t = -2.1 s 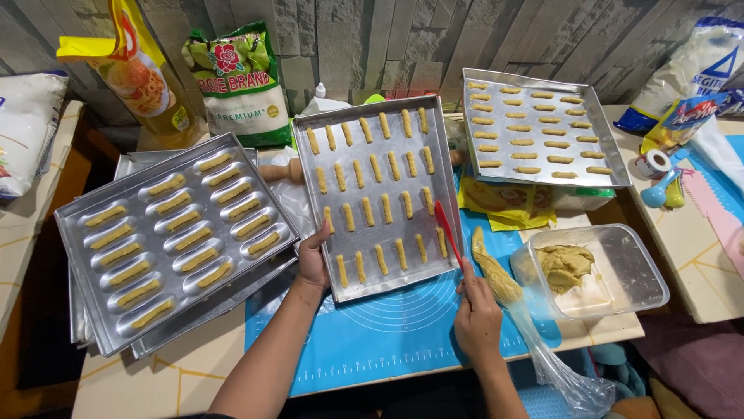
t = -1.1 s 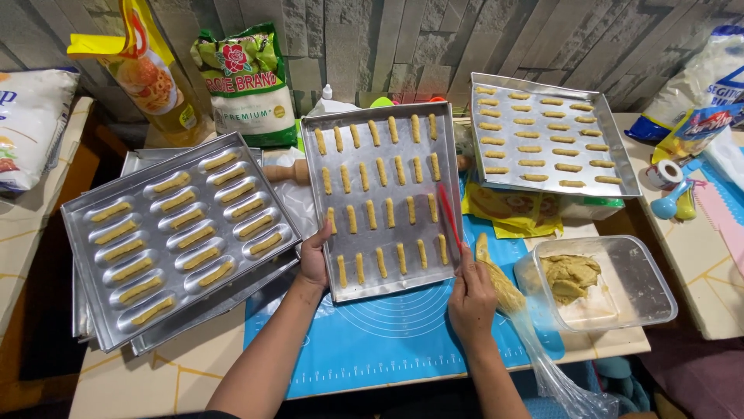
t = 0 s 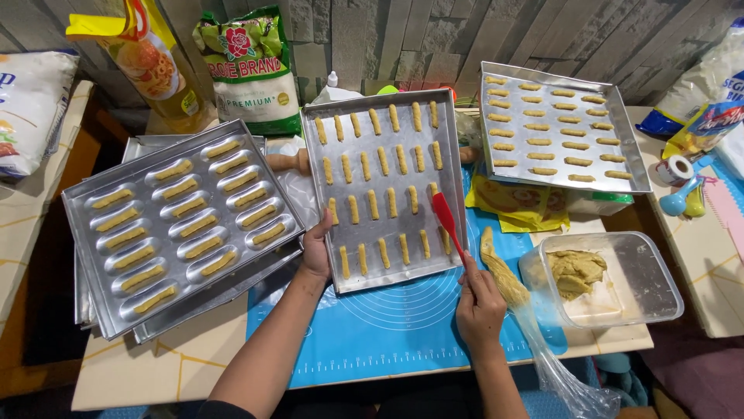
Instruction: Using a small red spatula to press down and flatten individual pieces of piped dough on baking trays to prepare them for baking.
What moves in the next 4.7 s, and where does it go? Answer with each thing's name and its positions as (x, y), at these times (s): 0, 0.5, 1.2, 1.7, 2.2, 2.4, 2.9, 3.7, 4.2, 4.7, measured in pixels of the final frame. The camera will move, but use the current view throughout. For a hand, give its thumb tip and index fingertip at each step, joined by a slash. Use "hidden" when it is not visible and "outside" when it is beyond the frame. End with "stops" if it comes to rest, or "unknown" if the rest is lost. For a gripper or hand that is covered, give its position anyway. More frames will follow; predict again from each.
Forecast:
small red silicone spatula: (455, 239) (436, 235) (427, 260) (392, 259) (393, 261) (408, 283) (392, 295) (429, 283) (484, 269) (481, 265)
flat metal baking tray with dough strips: (384, 192) (384, 188) (382, 184) (379, 182) stops
right hand: (467, 279)/(469, 253) (455, 274)/(448, 248) (456, 284)/(440, 270) (428, 274)/(404, 262) (429, 275)/(404, 266) (439, 296)/(414, 284) (421, 318)/(397, 294) (461, 304)/(436, 285) (508, 282)/(489, 273) (499, 278)/(490, 268)

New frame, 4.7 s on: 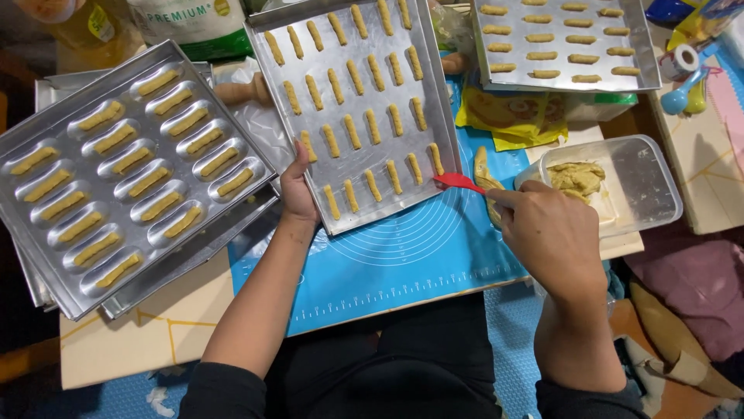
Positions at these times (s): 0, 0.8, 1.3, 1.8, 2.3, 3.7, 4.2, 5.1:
small red silicone spatula: (485, 192) (542, 169) (518, 170) (509, 147) (480, 141) (361, 159) (547, 174) (588, 278)
flat metal baking tray with dough strips: (355, 108) (359, 114) (369, 118) (370, 117) (372, 119) (363, 119) (373, 124) (420, 169)
left hand: (299, 136)/(325, 120) (299, 140)/(327, 123) (303, 142)/(332, 129) (308, 144)/(335, 130) (311, 143)/(337, 130) (286, 138)/(340, 127) (286, 140)/(337, 123) (320, 166)/(357, 146)
right hand: (506, 204)/(495, 194) (554, 216)/(551, 195) (527, 191)/(514, 179) (521, 154)/(507, 148) (489, 147)/(479, 144) (368, 165)/(365, 154) (594, 182)/(570, 174) (629, 239)/(596, 259)

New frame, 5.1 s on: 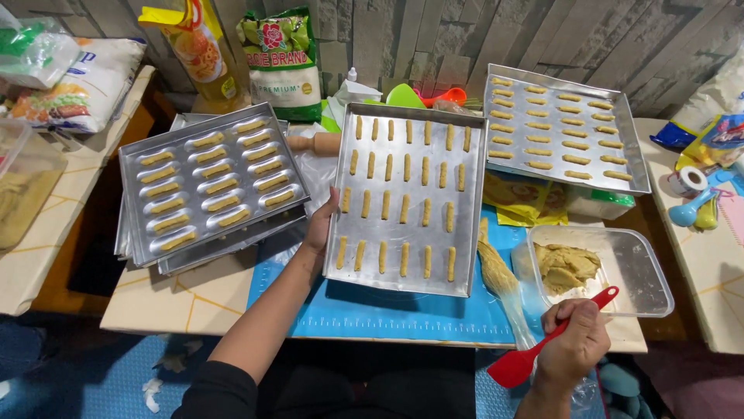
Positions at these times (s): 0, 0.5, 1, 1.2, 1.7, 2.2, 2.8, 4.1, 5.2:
small red silicone spatula: (553, 335) (472, 286) (352, 226) (323, 187) (310, 185) (443, 229) (487, 198) (536, 197) (376, 237)
flat metal baking tray with dough strips: (405, 198) (353, 194) (219, 179) (205, 172) stops
flat metal baking tray with dough strips: (558, 129) (558, 129) (558, 129) (558, 129) (558, 129) (558, 129) (557, 130) (397, 171) (385, 163)
left hand: (337, 188)/(370, 183) (269, 185)/(303, 178) (137, 165)/(165, 171) (138, 171)/(136, 168) (142, 181)/(135, 176) (142, 182)/(123, 161) (407, 238)/(420, 224) (334, 171)/(358, 189) (328, 167)/(356, 169)
right hand: (591, 302)/(562, 319) (471, 250)/(451, 241) (318, 202)/(319, 183) (301, 185)/(301, 173) (290, 187)/(296, 180) (454, 186)/(444, 180) (508, 159)/(516, 174) (524, 186)/(524, 172) (365, 242)/(364, 236)

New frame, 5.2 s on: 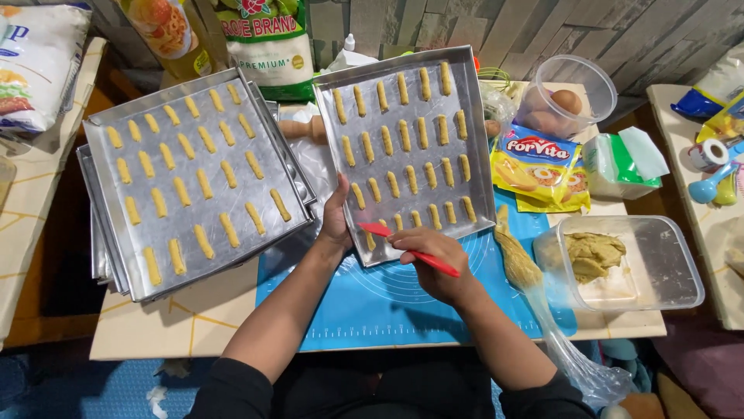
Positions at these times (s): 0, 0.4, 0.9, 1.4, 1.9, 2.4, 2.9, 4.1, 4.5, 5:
small red silicone spatula: (409, 248) (399, 251) (405, 250) (406, 252) (420, 242) (411, 254) (412, 247) (429, 249) (444, 243) (401, 261)
flat metal baking tray with dough strips: (406, 154) (398, 154) (392, 153) (391, 152) stops
left hand: (342, 164)/(374, 163) (339, 166)/(367, 161) (335, 164)/(362, 158) (333, 163)/(360, 156) stops
right hand: (398, 256)/(394, 247) (392, 261)/(388, 253) (398, 249)/(395, 247) (401, 247)/(396, 246) (420, 235)/(412, 237) (404, 251)/(399, 249) (404, 245)/(400, 244) (429, 245)/(417, 245) (431, 256)/(425, 246) (390, 271)/(387, 263)

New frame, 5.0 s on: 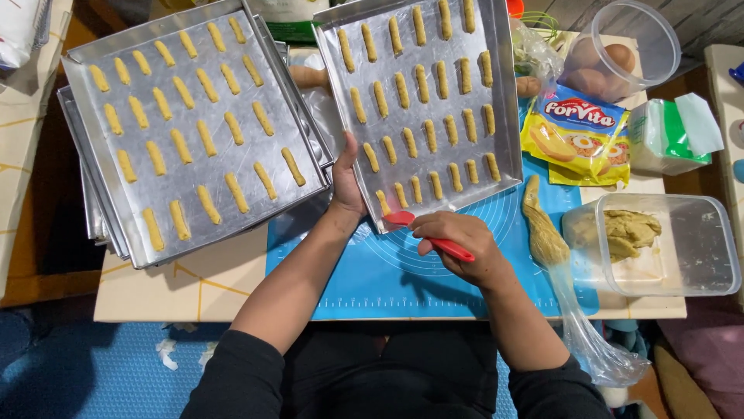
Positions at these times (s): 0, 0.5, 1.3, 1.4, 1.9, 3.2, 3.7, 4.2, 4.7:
small red silicone spatula: (429, 236) (447, 233) (457, 233) (466, 228) (452, 214) (462, 225) (466, 229) (511, 210) (507, 213)
right hand: (417, 247)/(413, 238) (438, 240)/(433, 235) (451, 226)/(441, 228) (468, 225)/(454, 225) (440, 218)/(444, 213) (458, 228)/(453, 227) (460, 216)/(451, 223) (520, 211)/(506, 207) (510, 202)/(500, 205)

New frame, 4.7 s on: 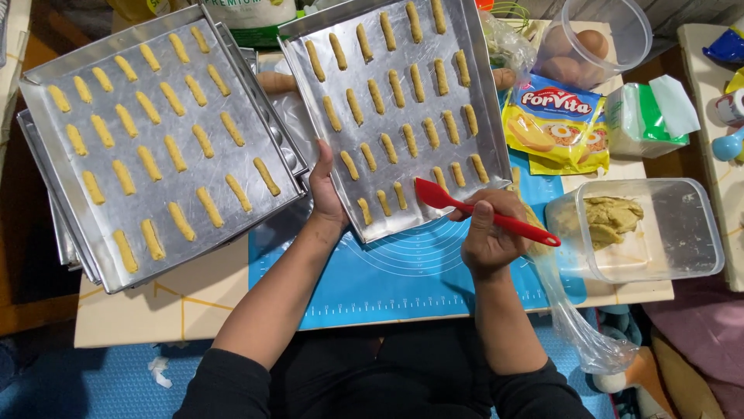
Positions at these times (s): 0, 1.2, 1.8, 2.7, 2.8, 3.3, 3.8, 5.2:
small red silicone spatula: (484, 213) (456, 196) (414, 207) (456, 188) (446, 184) (435, 193) (428, 187) (422, 197)
left hand: (322, 132)/(354, 118) (328, 130)/(364, 119) (324, 122)/(360, 117) (334, 122)/(368, 124) (333, 123)/(371, 126) (331, 125)/(372, 129) (339, 134)/(371, 131) (334, 135)/(368, 135)
right hand: (486, 202)/(477, 205) (457, 207)/(456, 197) (405, 226)/(405, 204) (455, 193)/(448, 182) (450, 186)/(443, 179) (439, 190)/(434, 187) (422, 208)/(422, 193) (421, 198)/(428, 198)

